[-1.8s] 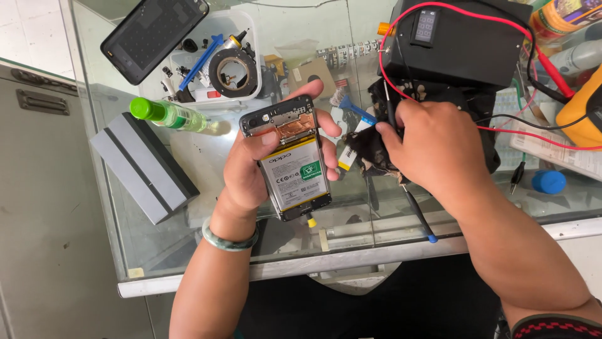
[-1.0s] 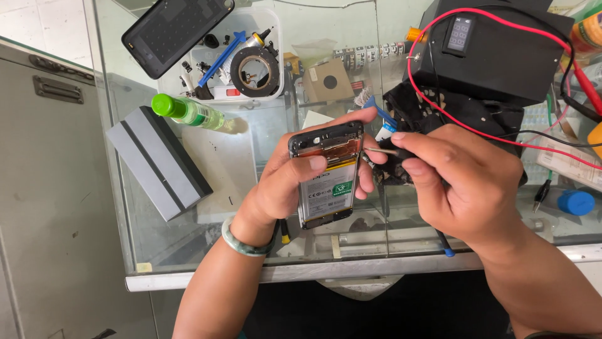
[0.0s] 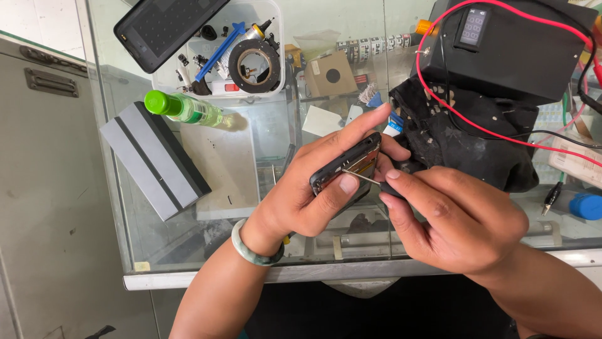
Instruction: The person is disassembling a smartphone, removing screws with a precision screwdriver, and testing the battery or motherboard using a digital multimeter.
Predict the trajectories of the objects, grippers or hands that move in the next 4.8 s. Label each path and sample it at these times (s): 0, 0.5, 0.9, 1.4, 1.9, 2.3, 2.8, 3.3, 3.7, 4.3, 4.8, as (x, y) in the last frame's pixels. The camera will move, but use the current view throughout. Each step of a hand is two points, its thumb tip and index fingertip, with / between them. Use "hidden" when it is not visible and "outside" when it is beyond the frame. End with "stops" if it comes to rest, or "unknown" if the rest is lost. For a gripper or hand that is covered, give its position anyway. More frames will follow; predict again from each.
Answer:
opened OPPO smartphone with exposed battery: (346, 169) (349, 174) (360, 181) (341, 185) (334, 188) (321, 184) (328, 178) (334, 177) (333, 177) (325, 178) (326, 195)
black precision screwdriver with pink cap: (389, 189) (387, 202) (396, 211) (383, 214) (374, 215) (359, 213) (363, 201) (366, 196) (369, 196) (367, 199) (387, 203)
left hand: (352, 179)/(383, 109) (357, 188)/(389, 130) (371, 196)/(399, 136) (353, 201)/(385, 138) (342, 201)/(373, 133) (329, 199)/(354, 131) (342, 193)/(364, 125) (341, 184)/(366, 129) (335, 186)/(365, 130) (336, 175)/(355, 127) (325, 199)/(363, 129)
right hand: (394, 195)/(394, 174) (394, 214)/(397, 192) (401, 217)/(408, 203) (395, 213)/(404, 222) (367, 229)/(388, 208) (357, 228)/(369, 202) (372, 203)/(402, 236) (379, 200)/(388, 213) (373, 197)/(399, 219) (368, 201)/(397, 225) (390, 209)/(386, 189)

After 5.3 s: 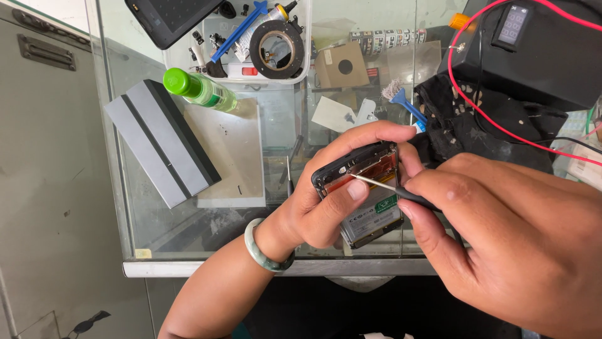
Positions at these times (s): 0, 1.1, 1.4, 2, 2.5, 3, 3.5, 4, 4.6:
opened OPPO smartphone with exposed battery: (365, 193) (360, 176) (367, 170) (373, 171) (372, 170) (365, 171) (368, 172) (367, 173) (364, 177)
black precision screwdriver with pink cap: (409, 195) (399, 190) (406, 190) (408, 191) (407, 189) (398, 188) (404, 194) (404, 192) (394, 196)
left hand: (362, 185)/(411, 132) (367, 181)/(403, 118) (377, 179)/(409, 117) (385, 177)/(413, 119) (384, 174)/(410, 120) (371, 173)/(395, 111) (378, 183)/(405, 121) (380, 177)/(403, 123) (372, 181)/(393, 119)
right hand: (418, 197)/(416, 184) (413, 196)/(410, 184) (424, 198)/(419, 187) (426, 183)/(448, 222) (437, 194)/(428, 195) (405, 203)/(407, 183) (419, 201)/(428, 203) (425, 199)/(422, 195) (405, 196)/(434, 227)

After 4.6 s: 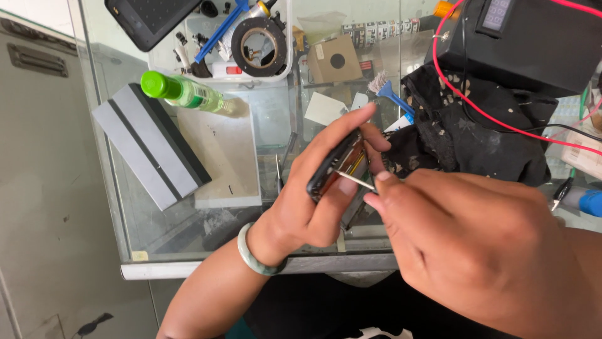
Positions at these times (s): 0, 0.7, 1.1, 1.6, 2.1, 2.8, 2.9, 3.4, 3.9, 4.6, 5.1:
opened OPPO smartphone with exposed battery: (344, 172) (351, 172) (348, 171) (351, 189) (338, 196) (329, 197) (323, 195) (324, 196) (326, 194) (348, 188) (351, 191)
black precision screwdriver with pink cap: (375, 190) (383, 185) (387, 183) (390, 179) (403, 196) (397, 176) (388, 180) (378, 183) (379, 198) (400, 204) (398, 203)
left hand: (351, 176)/(372, 112) (360, 175)/(383, 114) (356, 174)/(377, 115) (346, 181)/(380, 118) (340, 197)/(372, 155) (297, 196)/(362, 135) (269, 188)/(362, 124) (267, 186)/(372, 126) (273, 210)/(376, 127) (314, 199)/(399, 132) (325, 193)/(399, 137)
right hand: (385, 190)/(415, 221) (407, 171)/(441, 241) (392, 181)/(435, 215) (402, 179)/(417, 197) (411, 178)/(424, 218) (403, 165)/(401, 192) (393, 175)/(391, 180) (378, 185)/(381, 172) (393, 203)/(395, 199) (411, 211)/(421, 210) (408, 207)/(422, 209)

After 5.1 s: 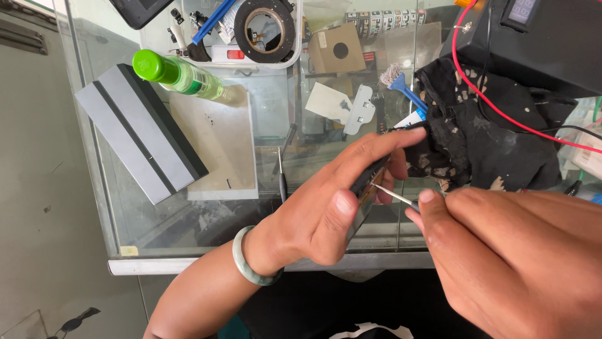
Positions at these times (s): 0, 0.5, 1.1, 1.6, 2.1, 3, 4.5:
opened OPPO smartphone with exposed battery: (368, 193) (367, 193) (373, 196) (371, 200) (368, 205) (368, 202) (347, 192)
black precision screwdriver with pink cap: (416, 206) (408, 193) (411, 195) (403, 193) (413, 195) (406, 198) (520, 38)
left hand: (345, 196)/(418, 136) (347, 182)/(410, 132) (355, 189)/(415, 140) (348, 190)/(413, 139) (336, 197)/(418, 143) (351, 191)/(415, 140) (300, 152)/(389, 103)
right hand: (427, 211)/(441, 214) (418, 186)/(464, 237) (410, 191)/(463, 236) (408, 195)/(465, 227) (429, 180)/(446, 218) (431, 190)/(452, 236) (515, 50)/(533, 32)

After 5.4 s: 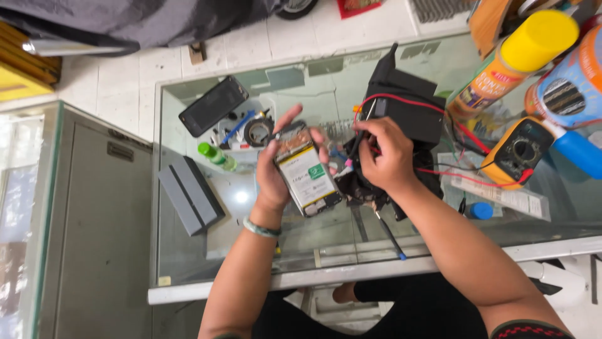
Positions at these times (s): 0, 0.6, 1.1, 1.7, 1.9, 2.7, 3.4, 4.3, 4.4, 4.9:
opened OPPO smartphone with exposed battery: (305, 169) (298, 157) (297, 155) (301, 161) (302, 163) (303, 164) (298, 158) (297, 174) stops
black precision screwdriver with pink cap: (357, 143) (353, 126) (349, 137) (349, 148) (343, 152) (362, 163) (327, 145) (328, 163) (323, 163) (312, 167)
left hand: (276, 144)/(304, 108) (270, 132)/(306, 117) (264, 131)/(309, 122) (292, 155)/(301, 136) (299, 159)/(306, 141) (304, 158)/(309, 140) (266, 148)/(302, 119) (250, 145)/(318, 139) (252, 145)/(316, 138) (259, 149)/(308, 137)
right hand: (364, 131)/(354, 124) (358, 127)/(357, 111) (341, 131)/(335, 116) (340, 153)/(343, 139) (334, 154)/(337, 144) (360, 165)/(353, 154) (335, 153)/(336, 137) (321, 159)/(320, 150) (317, 162)/(317, 154) (309, 164)/(304, 163)

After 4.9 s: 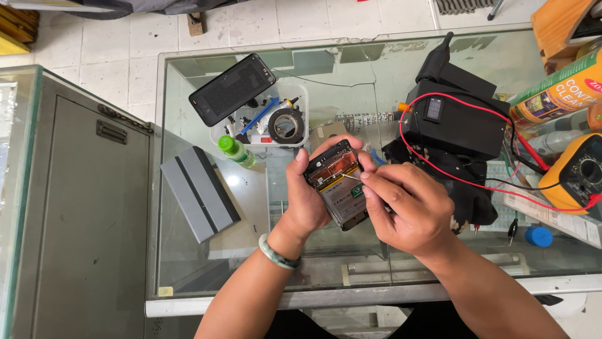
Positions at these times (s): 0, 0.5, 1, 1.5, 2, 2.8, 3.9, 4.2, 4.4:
black precision screwdriver with pink cap: (373, 185) (380, 188) (392, 177) (396, 173) (395, 173) (382, 183) stops
left hand: (299, 153)/(359, 142) (271, 160)/(351, 138) (278, 164)/(351, 141) (276, 161)/(342, 135) (276, 160)/(341, 134) (286, 156)/(357, 143) (321, 203)/(368, 140) (328, 214)/(368, 139) (358, 207)/(369, 142)
right hand: (369, 181)/(362, 178) (372, 179)/(368, 173) (382, 170)/(383, 164) (385, 165)/(384, 161) (387, 163)/(383, 163) (373, 175)/(372, 170) (392, 178)/(384, 179) stops

